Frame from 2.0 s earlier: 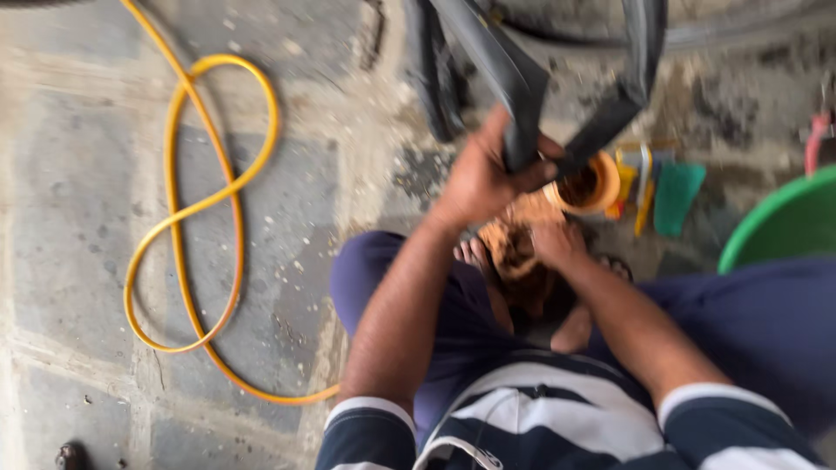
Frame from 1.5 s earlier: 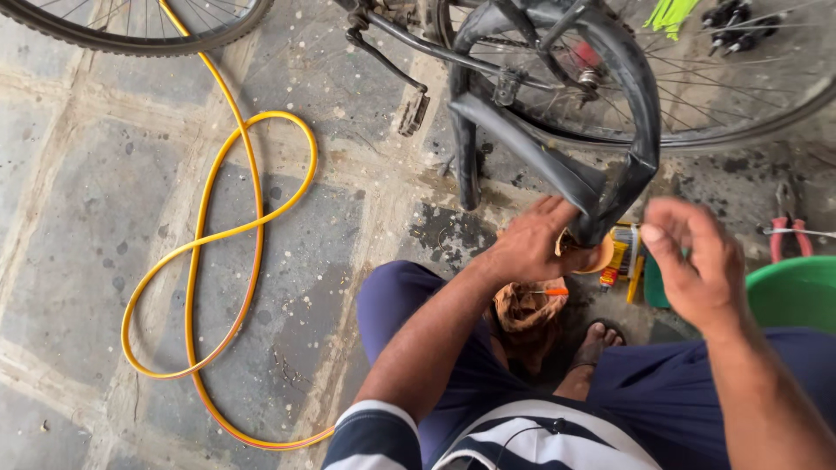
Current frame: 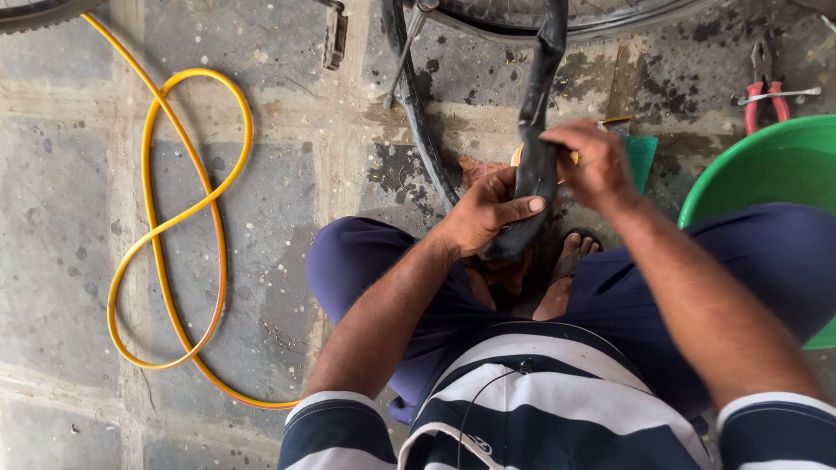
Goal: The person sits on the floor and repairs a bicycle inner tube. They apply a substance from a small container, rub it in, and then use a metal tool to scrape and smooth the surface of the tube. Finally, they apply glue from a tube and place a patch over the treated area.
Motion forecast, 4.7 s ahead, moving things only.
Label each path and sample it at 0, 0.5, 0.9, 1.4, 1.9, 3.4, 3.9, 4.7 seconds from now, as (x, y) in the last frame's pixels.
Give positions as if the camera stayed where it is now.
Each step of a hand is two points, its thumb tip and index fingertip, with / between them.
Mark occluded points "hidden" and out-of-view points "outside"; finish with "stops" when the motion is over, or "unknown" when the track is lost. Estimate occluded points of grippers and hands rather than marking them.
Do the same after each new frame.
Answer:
black bicycle inner tube: (536, 170) (523, 137) (490, 126) (493, 119) (485, 123) (462, 101) (462, 131) (485, 67)
left hand: (538, 206)/(545, 191) (537, 157)/(537, 147) (517, 159)/(506, 144) (510, 155)/(519, 133) (493, 150)/(506, 127) (468, 134)/(475, 101) (472, 161)/(471, 135) (479, 214)/(489, 192)
right hand: (541, 146)/(537, 138) (545, 147)/(523, 121) (509, 132)/(508, 115) (509, 117)/(513, 109) (514, 92)/(519, 84) (523, 165)/(528, 140) (482, 194)/(471, 185) (417, 182)/(413, 111)

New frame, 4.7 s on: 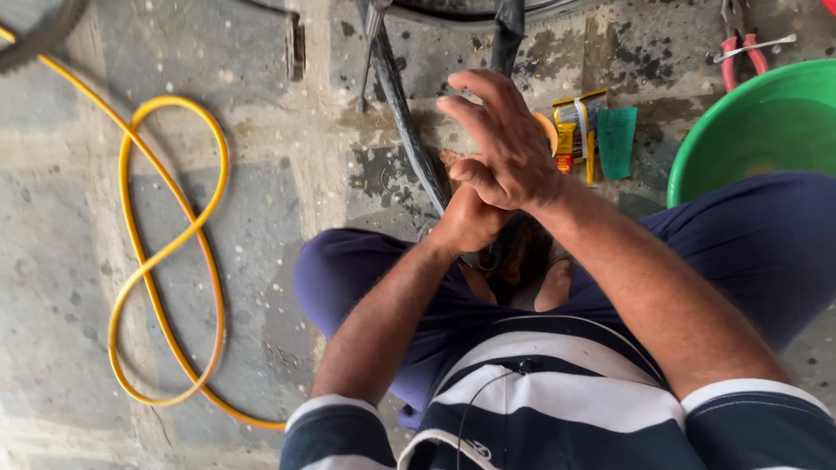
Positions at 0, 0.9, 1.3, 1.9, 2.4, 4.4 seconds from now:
black bicycle inner tube: (506, 46) (532, 175) (498, 158) (518, 135) (492, 154) (448, 173)
green-backed maroon sandpaper: (615, 142) (615, 142) (615, 142) (615, 142) (635, 133) (382, 170)
left hand: (515, 200)/(523, 175) (523, 220)/(539, 175) (498, 199)/(501, 151) (519, 178)/(518, 133) (499, 191)/(479, 154) (450, 191)/(447, 184)
right hand: (460, 170)/(445, 97) (523, 109)/(536, 73) (661, 105)/(676, 82) (772, 105)/(810, 91) (616, 148)/(624, 129) outside

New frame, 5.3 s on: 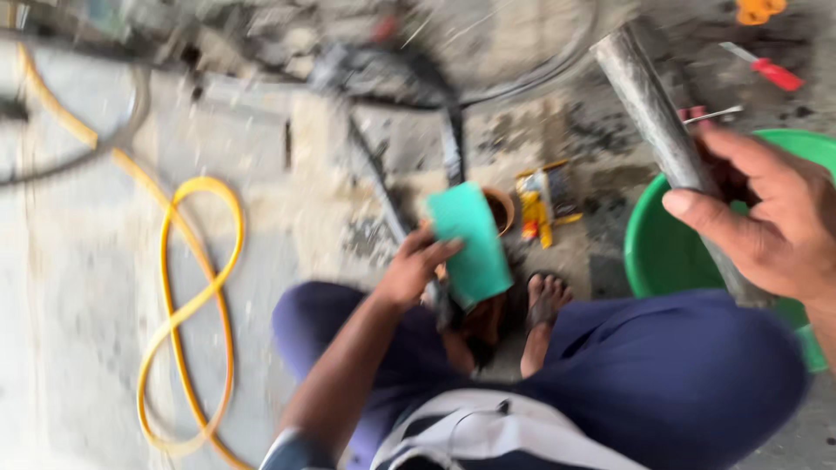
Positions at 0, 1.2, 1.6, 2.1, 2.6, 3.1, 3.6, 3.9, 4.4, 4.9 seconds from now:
black bicycle inner tube: (452, 157) (454, 210) (441, 201) (446, 214) (485, 235) (482, 239) (480, 245) (468, 239) (479, 239) (482, 245)
green-backed maroon sandpaper: (469, 243) (492, 253) (475, 249) (479, 248) (543, 252) (515, 258) (471, 235) (464, 268) (485, 212) (506, 227)
short metal pipe: (679, 159) (480, 255) (466, 251) (468, 260) (542, 265) (514, 270) (471, 245) (462, 276) (482, 224) (504, 237)
left hand: (449, 247)/(454, 244) (484, 256)/(489, 263) (476, 258)/(494, 244) (472, 255)/(480, 229) (474, 275)/(456, 199) (497, 272)/(499, 253) (492, 277)/(496, 269) (484, 278)/(483, 271) (489, 274)/(489, 267) (486, 275)/(490, 265)
right hand: (672, 201)/(679, 158) (473, 274)/(482, 250) (470, 275)/(471, 247) (464, 275)/(480, 241) (537, 247)/(534, 237) (516, 258)/(523, 224) (466, 231)/(473, 194) (459, 246)/(467, 212) (475, 224)/(490, 188) (484, 235)/(492, 200)

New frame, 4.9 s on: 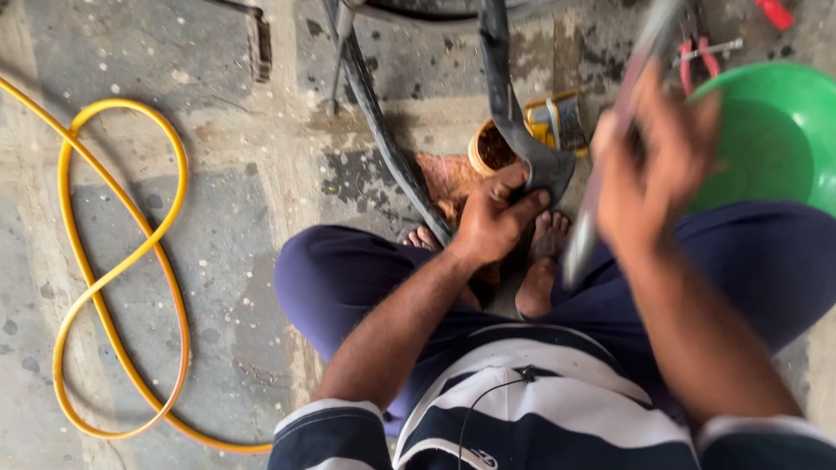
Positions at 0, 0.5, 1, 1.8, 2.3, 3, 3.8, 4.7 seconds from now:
black bicycle inner tube: (543, 163) (530, 157) (537, 172) (546, 182) (548, 183) (546, 189) (541, 191) (517, 179)
green-backed maroon sandpaper: (614, 131) (556, 204) (580, 146) (599, 130) (605, 170) (610, 136) (606, 145) (547, 234)
short metal pipe: (618, 141) (559, 221) (583, 149) (600, 142) (610, 177) (610, 143) (607, 157) (553, 253)
left hand: (546, 196)/(553, 184) (543, 206)/(549, 194) (545, 213)/(557, 198) (550, 228)/(566, 204) (547, 235)/(562, 208) (542, 244)/(558, 212) (536, 239)/(545, 208) (535, 243)/(538, 217)
right hand: (585, 142)/(611, 95) (563, 169)/(579, 125) (571, 149)/(600, 108) (588, 147)/(617, 109) (591, 163)/(610, 122) (591, 145)/(614, 110) (580, 147)/(598, 111) (548, 189)/(559, 156)

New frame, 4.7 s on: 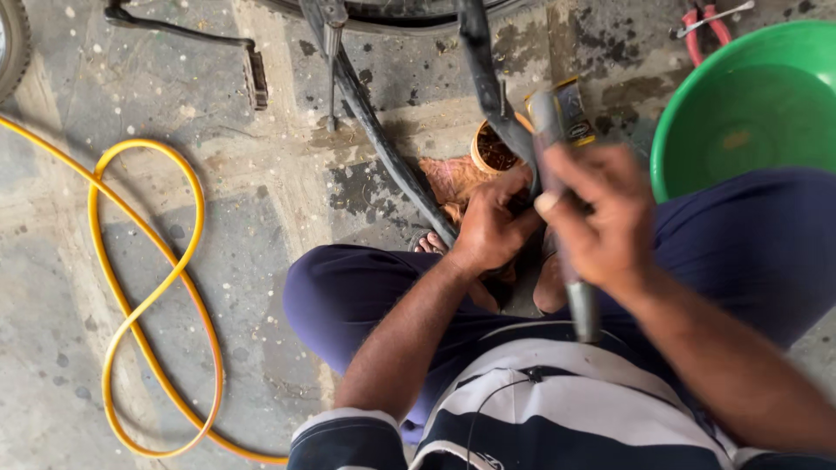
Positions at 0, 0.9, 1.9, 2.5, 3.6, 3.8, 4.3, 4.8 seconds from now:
black bicycle inner tube: (522, 146) (521, 153) (526, 153) (533, 161) (510, 154) (531, 169) (517, 163) (499, 156)
green-backed maroon sandpaper: (556, 196) (551, 164) (561, 158) (565, 129) (539, 197) (581, 96) (554, 203) (524, 188)
short metal pipe: (564, 215) (557, 172) (563, 170) (571, 138) (545, 207) (582, 121) (561, 213) (533, 204)
left hand: (548, 211)/(548, 183) (544, 214)/(550, 177) (541, 207)/(541, 163) (545, 211)/(547, 189) (535, 219)/(541, 186) (532, 216)/(535, 180) (532, 221)/(530, 174) (525, 226)/(524, 177)
right hand: (553, 149)/(561, 111) (547, 144)/(554, 100) (558, 175)/(581, 127) (554, 120)/(587, 67) (537, 154)/(554, 111) (557, 115)/(577, 68) (542, 157)/(550, 127) (516, 171)/(534, 124)

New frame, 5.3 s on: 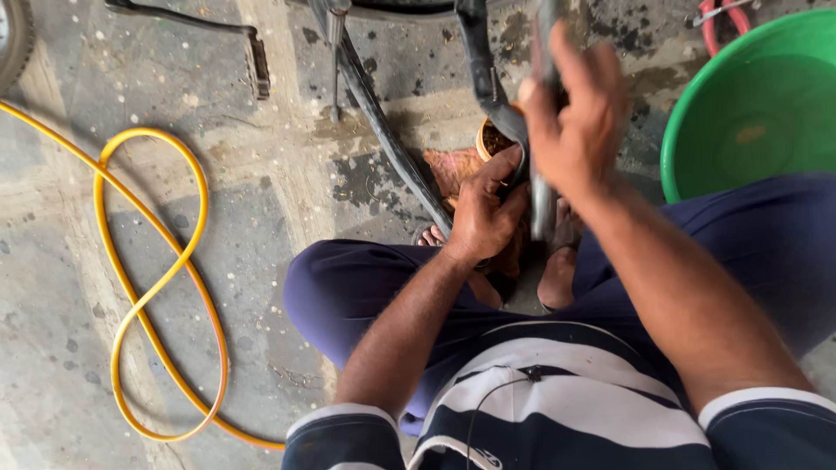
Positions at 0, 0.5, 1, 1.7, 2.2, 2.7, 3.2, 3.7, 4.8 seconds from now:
black bicycle inner tube: (513, 133) (532, 141) (513, 124) (531, 137) (511, 121) (529, 145) (530, 143) (520, 134) (539, 143)
green-backed maroon sandpaper: (539, 85) (591, 71) (544, 177) (582, 95) (538, 175) (569, 95) (591, 75) (553, 174) (604, 111)
short metal pipe: (546, 107) (590, 107) (555, 200) (585, 115) (547, 203) (573, 109) (592, 99) (561, 201) (606, 132)
left hand: (527, 191)/(534, 151) (530, 181)/(532, 155) (528, 179)/(534, 149) (531, 176)/(540, 150) (527, 180)/(533, 161) (536, 186)/(544, 171) (533, 181)/(542, 153) (536, 185)/(548, 153) (544, 199)/(558, 152)
right hand: (530, 91)/(563, 37) (559, 83)/(592, 32) (550, 130)/(565, 83) (555, 103)/(579, 65) (546, 124)/(571, 77) (559, 102)/(592, 49) (565, 99)/(602, 49) (556, 142)/(579, 94) (585, 110)/(616, 60)

